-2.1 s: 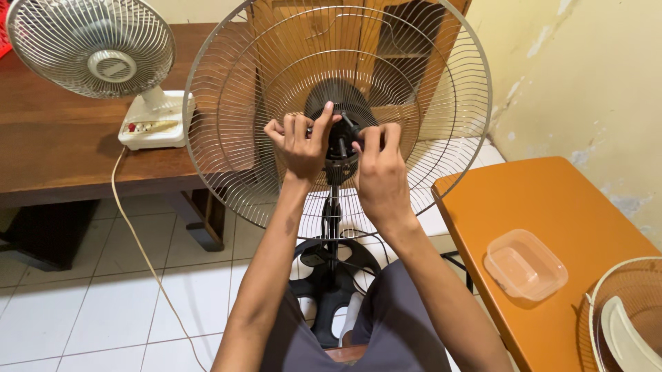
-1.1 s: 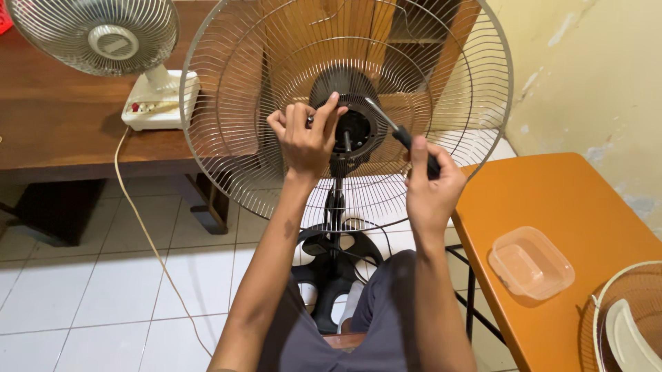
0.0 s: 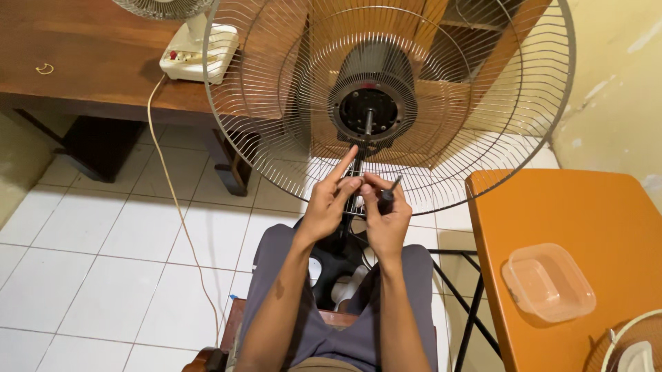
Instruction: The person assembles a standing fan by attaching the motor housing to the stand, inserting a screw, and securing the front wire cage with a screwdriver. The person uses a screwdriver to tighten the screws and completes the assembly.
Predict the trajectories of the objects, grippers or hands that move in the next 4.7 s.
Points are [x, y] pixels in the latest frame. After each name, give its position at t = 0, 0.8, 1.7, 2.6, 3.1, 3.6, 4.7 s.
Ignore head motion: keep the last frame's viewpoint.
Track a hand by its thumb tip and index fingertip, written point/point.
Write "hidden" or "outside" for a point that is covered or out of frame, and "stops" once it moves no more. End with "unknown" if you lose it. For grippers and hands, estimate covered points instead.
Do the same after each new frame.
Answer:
black-handled screwdriver: [387, 195] [386, 186] [393, 191] [485, 212] [518, 238] [499, 245] [473, 171]
black standing fan with wire cage: [372, 99] [376, 103] [377, 99] [377, 104] [380, 106] stops
left hand: [357, 180]/[353, 147] [334, 169]/[326, 146] [278, 175]/[269, 164] [373, 209]/[346, 168] [399, 201]/[362, 155] [397, 212]/[354, 154] [282, 192]/[260, 188]
right hand: [364, 186]/[368, 173] [371, 178]/[370, 178] [377, 185]/[379, 175] [480, 195]/[474, 196] [522, 222]/[506, 218] [497, 228]/[481, 227] [462, 159]/[462, 163]

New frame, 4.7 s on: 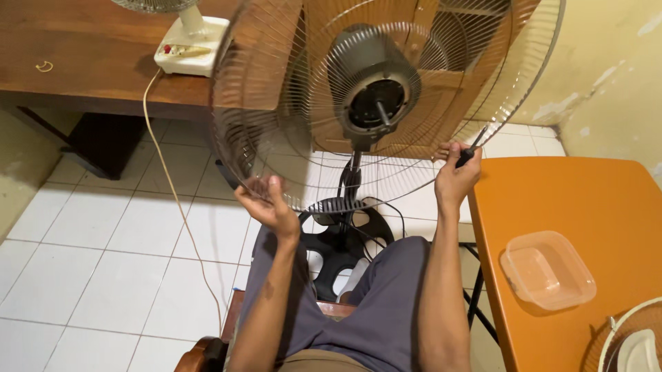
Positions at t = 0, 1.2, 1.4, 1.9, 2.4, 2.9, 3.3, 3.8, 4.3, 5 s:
black-handled screwdriver: [468, 154] [420, 274] [398, 312] [389, 211] [370, 167] [368, 163] [371, 163] [377, 166] [369, 170] [383, 170]
left hand: [274, 180]/[252, 177] [386, 227]/[382, 216] [386, 220]/[384, 211] [372, 169]/[346, 154] [371, 152]/[352, 163] [365, 153]/[356, 162] [370, 158]/[364, 166] [380, 159]/[384, 164] [380, 151]/[377, 142] [381, 162]/[374, 153]
right hand: [456, 142]/[457, 146] [421, 243]/[428, 224] [400, 267]/[399, 254] [381, 198]/[394, 174] [366, 173]/[388, 139] [366, 167]/[376, 138] [368, 166]/[379, 134] [374, 169]/[377, 145] [371, 182]/[376, 147] [379, 173]/[382, 159]

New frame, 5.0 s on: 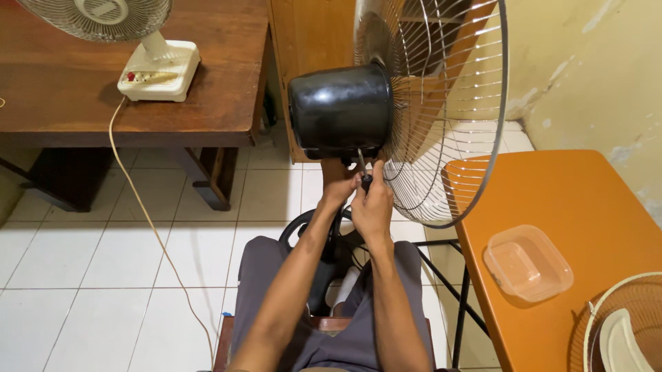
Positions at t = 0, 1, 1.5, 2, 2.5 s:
black-handled screwdriver: [365, 179] [375, 179] [376, 178] [383, 176] [383, 176]
left hand: [362, 170]/[355, 162] [360, 159]/[361, 156] [359, 157]/[354, 158] [357, 159]/[353, 157] [357, 163]/[357, 155]
right hand: [362, 182]/[364, 168] [374, 181]/[372, 171] [373, 179]/[379, 155] [380, 177]/[381, 159] [381, 177]/[377, 172]

